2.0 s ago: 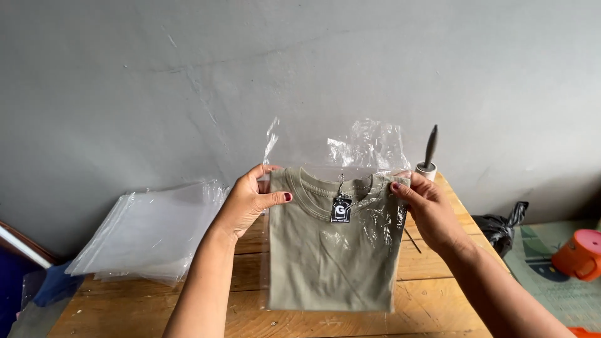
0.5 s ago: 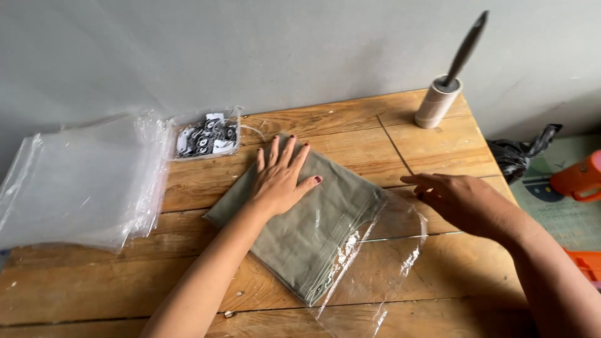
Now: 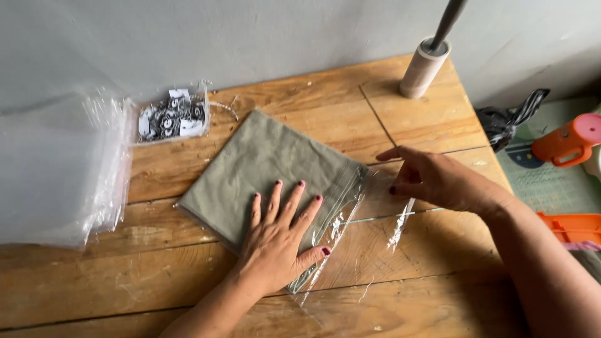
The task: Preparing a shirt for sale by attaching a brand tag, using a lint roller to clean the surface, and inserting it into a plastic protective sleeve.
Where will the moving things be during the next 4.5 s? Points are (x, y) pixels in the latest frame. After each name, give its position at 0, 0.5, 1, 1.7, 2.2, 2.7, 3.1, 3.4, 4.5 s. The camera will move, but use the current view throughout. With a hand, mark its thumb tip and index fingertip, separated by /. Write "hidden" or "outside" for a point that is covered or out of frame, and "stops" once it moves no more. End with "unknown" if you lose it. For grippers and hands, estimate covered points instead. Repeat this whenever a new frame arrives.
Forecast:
left hand: (329, 249)/(320, 197) (330, 251)/(319, 197) (332, 255)/(320, 197) (327, 252)/(319, 200) (326, 255)/(318, 200) (326, 261)/(318, 205) (326, 263)/(318, 205) (326, 263)/(318, 206) (328, 327)/(320, 278)
right hand: (395, 191)/(380, 164) (405, 189)/(392, 169) (403, 184)/(395, 173) (428, 195)/(402, 178) (437, 177)/(414, 170) (429, 191)/(409, 176) (441, 175)/(432, 162) (420, 193)/(404, 181) (409, 194)/(399, 193)

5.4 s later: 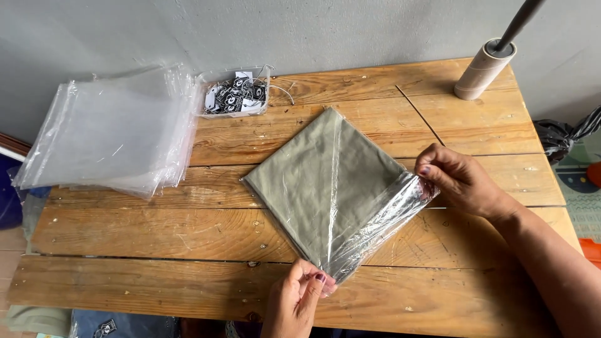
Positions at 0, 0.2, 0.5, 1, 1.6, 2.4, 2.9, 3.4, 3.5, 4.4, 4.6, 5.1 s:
left hand: (321, 275)/(325, 282) (319, 271)/(322, 279) (328, 284)/(315, 279) (341, 278)/(334, 258) (387, 259)/(409, 226) (367, 285)/(391, 243) (372, 260)/(391, 245) (345, 317)/(368, 257) (329, 321)/(352, 272) (350, 227)/(344, 191) (274, 185)/(263, 172) (249, 173)/(242, 168)
right hand: (424, 169)/(422, 177) (411, 167)/(414, 178) (411, 169)/(405, 176) (404, 171)/(403, 178) (403, 171)/(403, 173) (411, 167)/(422, 146) (379, 223)/(366, 182) (382, 212)/(378, 167) (382, 212)/(378, 169) (373, 203)/(365, 169) (362, 158)/(358, 141) (309, 144)/(312, 129)

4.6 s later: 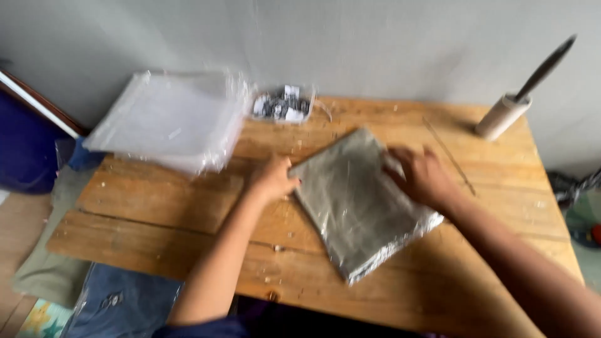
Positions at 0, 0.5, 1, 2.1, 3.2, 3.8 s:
folded olive T-shirt in clear plastic sleeve: (362, 202) (356, 204) (373, 182) (372, 207) stops
left hand: (304, 183)/(294, 171) (289, 164)/(283, 160) (248, 138)/(244, 136) (358, 213)/(339, 164) (379, 240)/(351, 197) (327, 206)/(310, 210)
right hand: (386, 171)/(384, 157) (343, 150)/(347, 138) (414, 236)/(408, 231) (359, 180)/(361, 149) (394, 224)/(397, 192) (430, 200)/(434, 184)

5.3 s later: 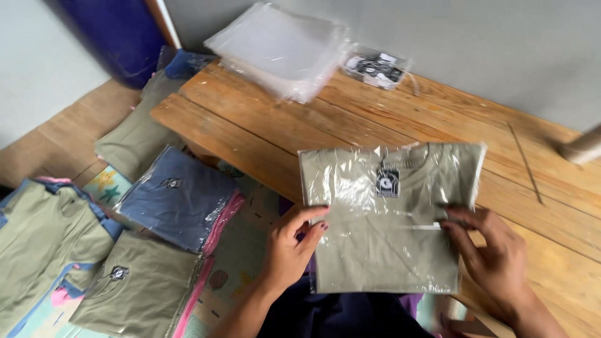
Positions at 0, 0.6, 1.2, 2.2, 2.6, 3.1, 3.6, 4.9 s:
folded olive T-shirt in clear plastic sleeve: (387, 218) (189, 246) (139, 289) (143, 281) (147, 274) hidden hidden hidden
unfolded olive T-shirt: hidden hidden hidden hidden hidden (364, 263) outside outside
left hand: (323, 222)/(327, 210) (154, 284)/(150, 271) (122, 329)/(107, 322) (106, 299)/(115, 300) (101, 290)/(84, 310) (215, 220)/(206, 199) outside/(395, 331) outside
right hand: (447, 224)/(450, 212) (217, 216)/(212, 208) (156, 253)/(140, 252) (215, 275)/(205, 272) (210, 290)/(208, 287) (219, 270)/(220, 271) outside unknown

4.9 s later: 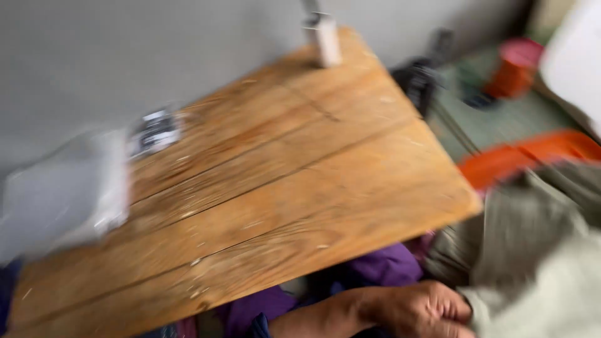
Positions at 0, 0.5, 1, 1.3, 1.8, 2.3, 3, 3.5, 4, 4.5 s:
unfolded olive T-shirt: (535, 263) (210, 164) outside (203, 172) (241, 187) (230, 183) stops
lint roller with dark handle: (322, 30) (322, 30) (322, 30) (322, 30) (322, 30) (302, 29) (244, 177) (377, 181) (280, 225) (210, 239)
left hand: (469, 337)/(441, 334) outside outside (106, 270)/(115, 258) (162, 308)/(139, 277) (174, 200)/(163, 187) (180, 198)/(161, 177) (186, 204)/(168, 183) (181, 201)/(168, 181) (180, 214)/(168, 189)

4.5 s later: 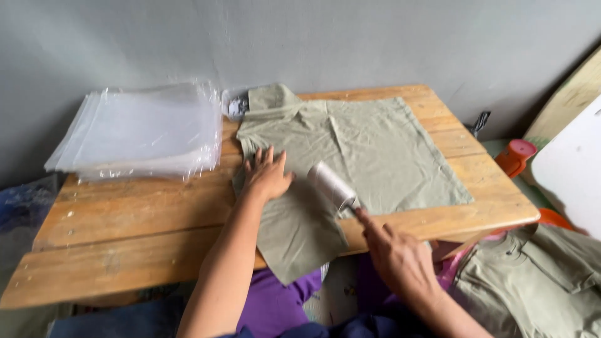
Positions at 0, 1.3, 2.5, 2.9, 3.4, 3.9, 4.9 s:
lint roller with dark handle: (340, 193) (365, 160) (336, 133) (354, 132) (379, 118) (426, 96) (464, 145)
left hand: (294, 173)/(283, 151) (305, 188)/(283, 159) (372, 211)/(368, 175) (367, 193)/(355, 162) (350, 196)/(330, 156) (348, 196)/(330, 156) (329, 209)/(325, 161)
right hand: (367, 236)/(360, 210) (408, 186)/(391, 164) (371, 131)/(352, 124) (385, 135)/(372, 125) (408, 129)/(397, 125) (452, 110)/(444, 105) (481, 177)/(479, 156)

